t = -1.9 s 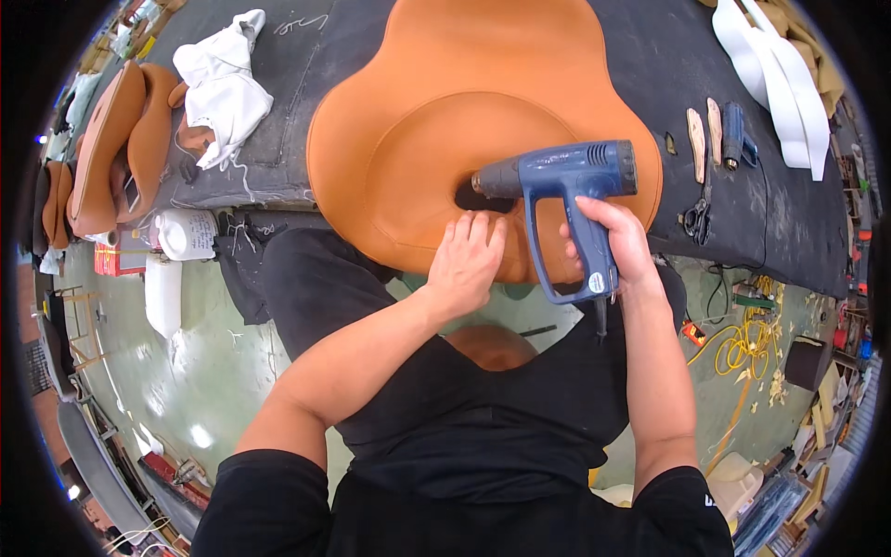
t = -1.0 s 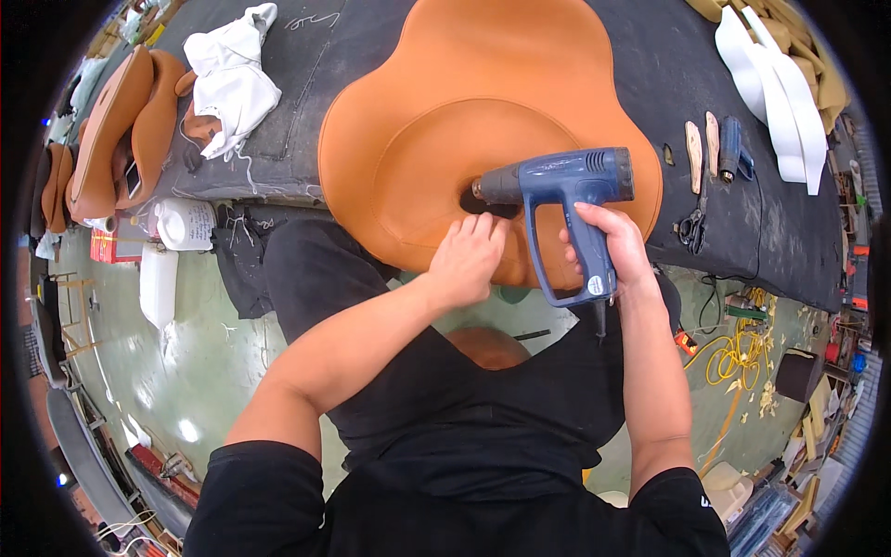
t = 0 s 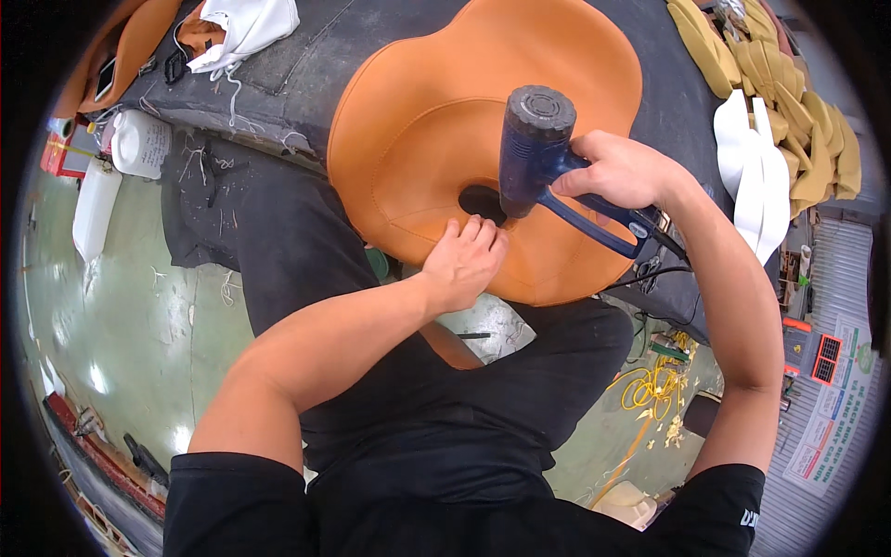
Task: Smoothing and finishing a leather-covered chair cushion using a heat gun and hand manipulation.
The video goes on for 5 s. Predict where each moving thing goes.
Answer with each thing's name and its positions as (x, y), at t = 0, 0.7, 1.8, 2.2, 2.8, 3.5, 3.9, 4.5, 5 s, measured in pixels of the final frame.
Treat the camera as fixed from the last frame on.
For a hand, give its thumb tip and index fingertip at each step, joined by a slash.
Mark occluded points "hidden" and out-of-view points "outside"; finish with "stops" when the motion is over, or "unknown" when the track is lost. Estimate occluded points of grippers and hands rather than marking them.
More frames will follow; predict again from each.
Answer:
large blue heat gun with loop handle: (546, 170) (537, 168) (572, 239) (602, 231) (713, 260) (781, 271) (802, 308) (735, 292) (735, 297)
left hand: (475, 271)/(497, 232) (479, 274)/(497, 237) (444, 289)/(477, 224) (445, 283)/(476, 227) (458, 291)/(493, 228) (406, 291)/(426, 217) (374, 293)/(399, 218) (360, 210)/(348, 235) (372, 205)/(381, 213)
right hand: (564, 186)/(569, 183) (547, 179)/(555, 179) (574, 254)/(552, 268) (595, 245)/(578, 255) (708, 286)/(691, 279) (766, 304)/(765, 289) (779, 321)/(776, 298) (730, 296)/(723, 276) (726, 306)/(721, 285)

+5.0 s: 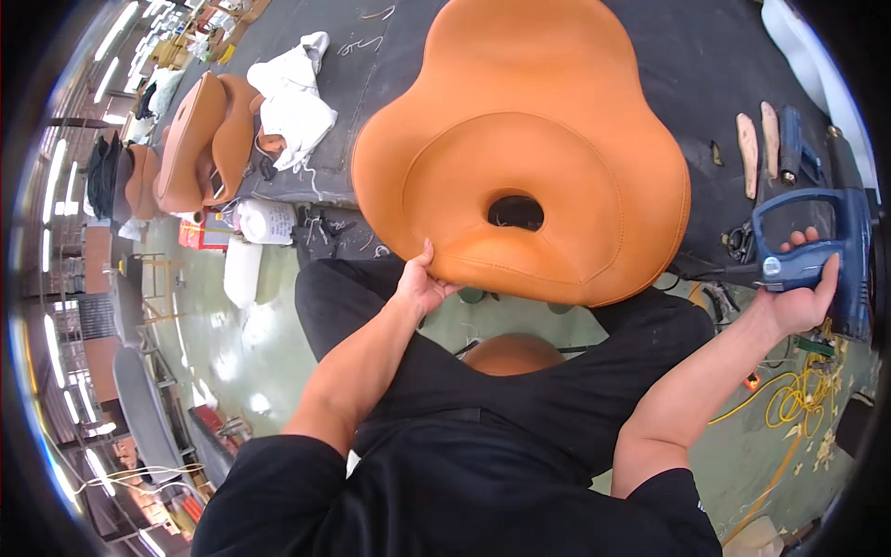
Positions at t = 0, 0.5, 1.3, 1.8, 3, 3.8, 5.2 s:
orange leather chair cushion: (521, 150) (588, 115) stops
large blue heat gun with loop handle: (840, 244) (759, 276) (600, 298) (573, 295) (806, 355) hidden (791, 264)
left hand: (428, 238)/(448, 243) (574, 293)/(568, 291) (572, 301)/(572, 290) (585, 325)/(588, 301) (585, 285)/(603, 265) (497, 256)/(500, 234) (435, 199)/(440, 199)
right hand: (831, 261)/(821, 232) (733, 341)/(770, 301) (606, 356)/(641, 299) (589, 353)/(624, 297) (778, 381)/(791, 374) unknown

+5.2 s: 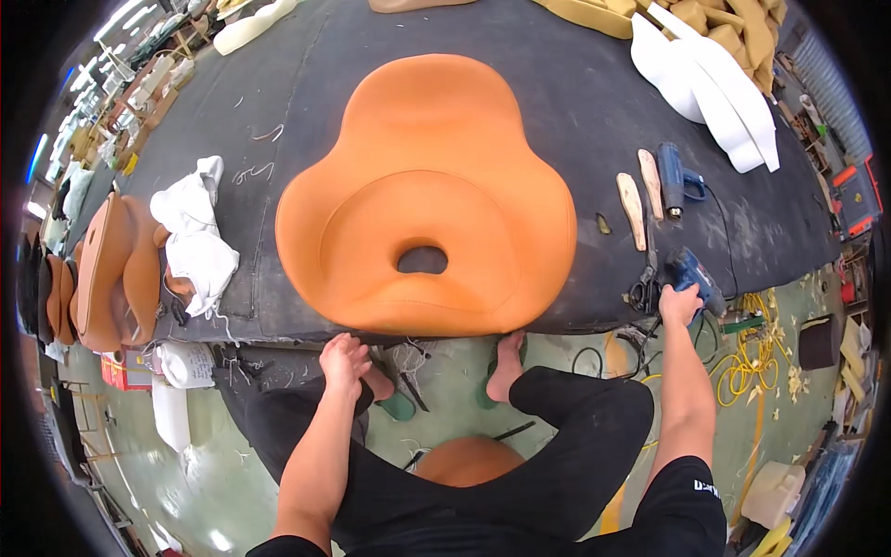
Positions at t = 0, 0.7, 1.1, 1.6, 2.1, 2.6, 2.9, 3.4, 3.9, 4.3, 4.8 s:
orange leather chair cushion: (426, 199) (426, 199) (427, 197) (444, 247) (445, 250) (450, 251) (429, 255) (478, 189) (465, 146) (514, 122) (501, 139)
left hand: (347, 335)/(350, 333) (339, 326)/(361, 327) (340, 301)/(373, 319) (383, 363)/(406, 372) (389, 366)/(401, 370) (386, 368)/(397, 366) (371, 361)/(385, 353) (409, 412)/(221, 238) (498, 334)/(427, 269) (307, 241)/(320, 243) (302, 169)/(349, 168)
right hand: (671, 288)/(698, 287) (668, 275)/(694, 265) (537, 227)/(579, 208) (565, 295)/(606, 271) (474, 229)/(500, 182) (391, 278)/(397, 229) (455, 425)/(428, 372) (683, 24)/(627, 10) (737, 92)/(712, 38) (730, 96)/(720, 68) (705, 208)/(682, 189)

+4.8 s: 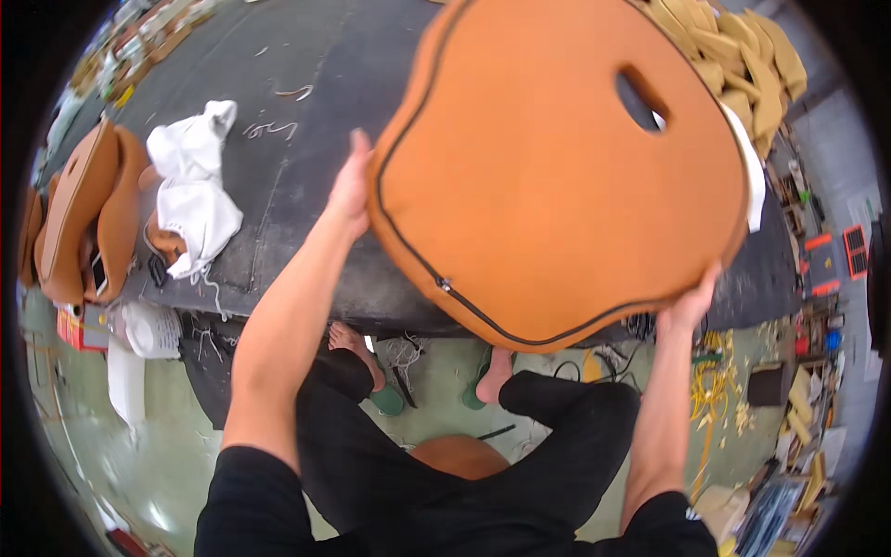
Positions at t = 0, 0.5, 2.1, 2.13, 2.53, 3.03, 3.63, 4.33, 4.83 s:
orange leather chair cushion: (557, 160) (475, 214) (488, 226) (490, 224) (500, 220) stops
large blue heat gun with loop handle: (679, 318) (679, 318) (746, 333) (748, 343) (691, 374) (679, 361) (679, 357) (702, 350) (714, 356)
left hand: (359, 135)/(403, 148) (321, 246)/(348, 249) (413, 282)/(415, 276) (415, 281)/(413, 277) (481, 307)/(441, 256) (505, 328)/(484, 274) (500, 334)/(483, 281) (520, 407)/(543, 361) (533, 385)/(567, 363)
right hand: (717, 262)/(697, 241) (609, 258)/(599, 252) (727, 368)/(728, 358) (731, 382)/(731, 370) (687, 408)/(688, 386) (682, 392)/(682, 385) (677, 388)/(679, 379) (686, 382)/(689, 373) (691, 386)/(689, 383)

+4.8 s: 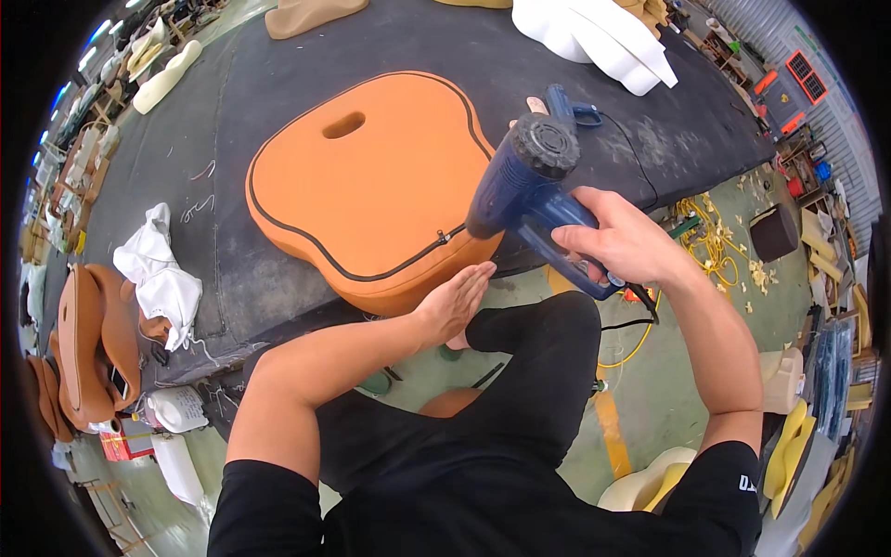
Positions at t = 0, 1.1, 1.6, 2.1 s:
large blue heat gun with loop handle: (529, 188) (571, 171) (542, 185) (532, 165)
left hand: (463, 312)/(486, 279) (444, 364)/(460, 337) (403, 306)/(408, 294) (438, 294)/(442, 290)
right hand: (559, 236)/(571, 236) (591, 219)/(595, 217) (568, 244)/(572, 236) (569, 218)/(575, 214)

